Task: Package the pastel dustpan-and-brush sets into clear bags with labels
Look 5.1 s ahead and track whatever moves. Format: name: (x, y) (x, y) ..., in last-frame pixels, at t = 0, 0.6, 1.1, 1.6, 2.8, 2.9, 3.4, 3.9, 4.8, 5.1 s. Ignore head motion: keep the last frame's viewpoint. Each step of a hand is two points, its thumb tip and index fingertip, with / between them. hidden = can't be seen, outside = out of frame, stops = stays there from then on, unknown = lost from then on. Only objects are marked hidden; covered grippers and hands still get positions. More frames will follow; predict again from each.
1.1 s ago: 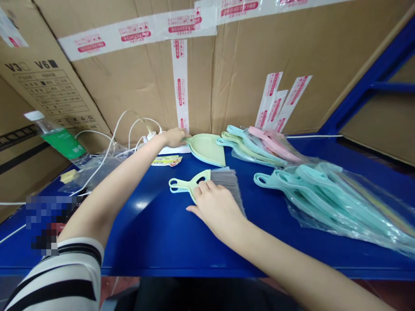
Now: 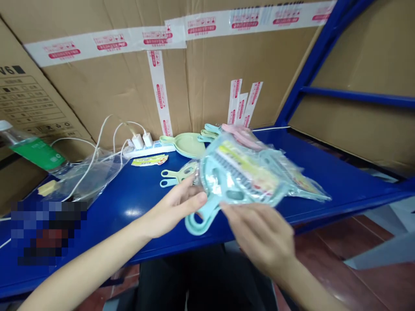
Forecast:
light blue dustpan: (235, 180) (162, 205) (137, 225) (124, 232) (165, 179) (165, 179) (177, 165) (175, 164) (179, 169) (173, 148)
light blue hand brush: (231, 176) (158, 206) (129, 223) (115, 232) (162, 175) (162, 175) (174, 163) (172, 163) (178, 171) (195, 177)
clear plastic bag: (246, 175) (164, 211) (146, 225) (134, 230) (170, 189) (170, 189) (106, 173) (101, 179) (92, 178) (92, 178)
yellow paper label: (248, 168) (184, 197) (191, 166) (154, 162) (150, 163) stops
left hand: (212, 197)/(215, 172) (137, 214)/(147, 200) (103, 237)/(118, 216) (87, 246)/(106, 224) (145, 204)/(161, 192) (144, 204)/(160, 191) (88, 199)/(108, 180) (90, 199)/(93, 183) (160, 183)/(160, 173) (154, 156)/(154, 153)
right hand: (230, 213)/(216, 207) (180, 190)/(175, 179) (177, 160)/(172, 165) (145, 151)/(144, 154) (172, 176)/(182, 168) (173, 175)/(182, 168) (184, 159)/(188, 153) (182, 160)/(184, 152) (170, 199)/(180, 197) (182, 176)/(190, 181)

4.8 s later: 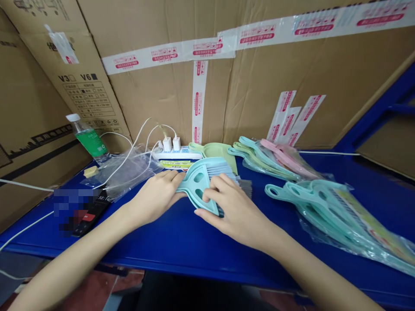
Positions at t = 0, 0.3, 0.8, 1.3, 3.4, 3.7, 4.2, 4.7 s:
light blue dustpan: (209, 179) (205, 155) (218, 154) (223, 155) stops
light blue hand brush: (207, 181) (228, 193) (226, 192) (223, 188) (220, 210) stops
light blue dustpan: (340, 212) (340, 212) (340, 212) (340, 212) (331, 212) (244, 206) (200, 192) (192, 189)
light blue hand brush: (336, 206) (336, 206) (336, 206) (336, 206) (318, 204) (237, 200) (197, 189) (191, 186)
clear plastic bag: (355, 219) (355, 219) (355, 219) (355, 219) (357, 223) (254, 220) (201, 200) (192, 196)
yellow paper label: (366, 219) (366, 219) (366, 219) (366, 219) (397, 234) (275, 223) (204, 194) (193, 191)
left hand: (185, 189)/(187, 179) (184, 160)/(183, 156) (201, 149)/(201, 147) (207, 150)/(209, 145) (281, 199)/(283, 184) (209, 204)/(218, 188) (164, 196)/(175, 181) (159, 195)/(170, 178)
right hand: (195, 210)/(205, 211) (212, 188)/(219, 195) (205, 211)/(210, 214) (200, 211)/(208, 206) outside (280, 213)/(279, 211) (214, 190)/(223, 195) (210, 176)/(208, 182)

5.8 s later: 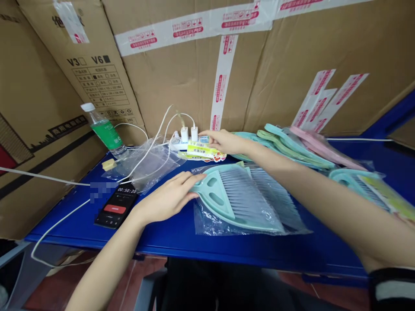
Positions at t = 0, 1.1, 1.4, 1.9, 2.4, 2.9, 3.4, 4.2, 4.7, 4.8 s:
light blue dustpan: (233, 199) (235, 171) (237, 167) (245, 156) (249, 158) (252, 163) (265, 167) (223, 123) (250, 140) (252, 140)
light blue hand brush: (227, 194) (218, 173) (220, 172) (232, 156) (229, 157) (227, 164) (235, 178) (248, 187) (259, 198) (259, 198)
clear plastic bag: (237, 206) (237, 178) (237, 175) (163, 157) (170, 155) (180, 151) stops
pile of bagged pastel dustpan sets: (305, 149) (305, 149) (305, 149) (305, 149) (305, 149) (305, 149) (305, 149) (305, 149) (323, 144) (321, 144)
left hand: (200, 195)/(210, 178) (186, 175)/(206, 166) (210, 192)/(223, 186) (149, 176)/(162, 163) unknown
right hand: (208, 146)/(196, 140) (240, 169)/(228, 164) (241, 169)/(233, 164) (257, 155)/(253, 149) (257, 160)/(247, 154) (261, 154)/(248, 153) (228, 206)/(243, 205) (249, 205)/(256, 204) (286, 152)/(280, 139) (283, 156)/(275, 143)

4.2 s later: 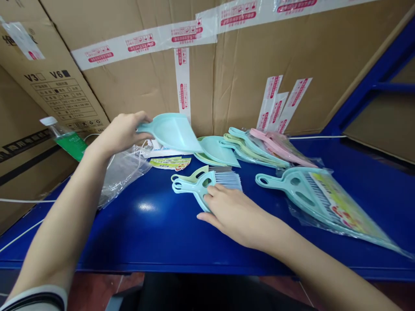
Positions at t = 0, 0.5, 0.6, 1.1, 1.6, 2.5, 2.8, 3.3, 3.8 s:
green hand brush: (201, 172) (201, 172) (201, 172) (201, 172) (201, 172) (205, 171) (202, 172) (202, 181) (205, 181)
light blue hand brush: hidden hidden hidden hidden hidden (212, 187) (212, 194) (209, 195) (209, 199)
light blue hand brush: (204, 181) (204, 181) (204, 181) (204, 181) (204, 181) (213, 191) (217, 194) (214, 196) (216, 203)
light blue dustpan: (174, 133) (206, 147) (207, 147) (212, 148) (220, 148) (213, 148) (212, 149) stops
light blue hand brush: (214, 192) (223, 202) (223, 202) (223, 202) (223, 202) (223, 202) (225, 197) (221, 201) (230, 212)
pile of bagged pastel dustpan sets: (266, 149) (271, 147) (271, 148) (273, 149) (275, 147) (264, 152) stops
left hand: (156, 138)/(154, 127) (188, 144)/(189, 135) (190, 145)/(190, 135) (194, 143)/(196, 134) (198, 147)/(205, 141) (204, 200)/(202, 182) (195, 190)/(195, 186) (198, 199)/(201, 175) (195, 198)/(197, 194)
right hand: (199, 212)/(208, 211) (243, 156)/(238, 144) (243, 160)/(237, 147) (245, 151)/(241, 143) (246, 151)/(239, 147) (222, 157)/(216, 161) (220, 159)/(213, 159) (203, 180)/(199, 177) (205, 223)/(197, 182)

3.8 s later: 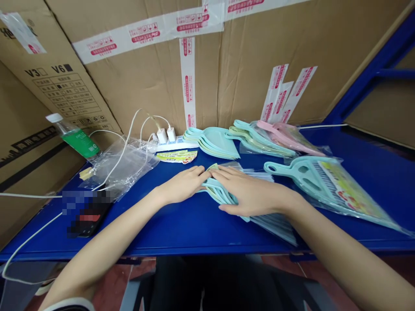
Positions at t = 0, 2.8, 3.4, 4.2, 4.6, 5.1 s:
light blue hand brush: (239, 200) (257, 208) stops
light blue dustpan: (329, 184) (310, 175) (205, 180) (194, 178) (195, 178) (192, 181)
light blue hand brush: (323, 180) (300, 170) (201, 178) (191, 177) (191, 176) (189, 180)
clear plastic bag: (342, 190) (329, 179) (208, 188) (195, 185) (196, 184) (191, 187)
yellow paper label: (346, 186) (331, 173) (219, 176) (204, 175) (204, 174) (221, 150)
left hand: (206, 188)/(207, 184) (262, 175)/(254, 164) (172, 187)/(167, 183) (163, 187)/(159, 183) (165, 186)/(161, 183) (160, 189)/(156, 187)

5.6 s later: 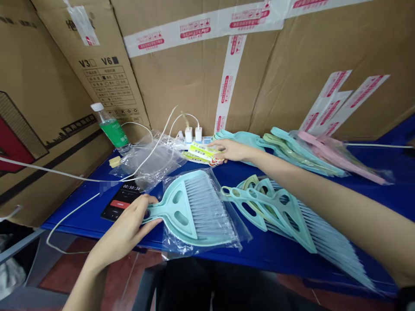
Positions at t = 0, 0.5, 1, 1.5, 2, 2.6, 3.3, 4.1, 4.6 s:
light blue dustpan: (195, 210) (206, 190) (226, 178) (238, 170) (249, 157) (248, 159) (246, 161) (273, 154) (250, 139)
light blue hand brush: (189, 207) (198, 192) (213, 183) (224, 176) (237, 163) (235, 165) (231, 166) (254, 167) (306, 208)
clear plastic bag: (202, 216) (211, 196) (233, 183) (247, 177) (170, 152) (164, 151) (158, 146) stops
left hand: (160, 215)/(157, 210) (170, 195)/(168, 190) (191, 181)/(186, 177) (229, 196)/(241, 183) (156, 167)/(169, 155) (149, 172)/(154, 159) (209, 173)/(198, 147) (246, 169)/(260, 138) (230, 138)/(229, 125)
right hand: (211, 155)/(202, 149) (235, 181)/(225, 177) (254, 172)/(240, 177) (261, 167)/(242, 167) (273, 155)/(258, 156) (268, 158)/(257, 159) (270, 158)/(248, 157) (262, 179)/(271, 188) (317, 205)/(321, 215)

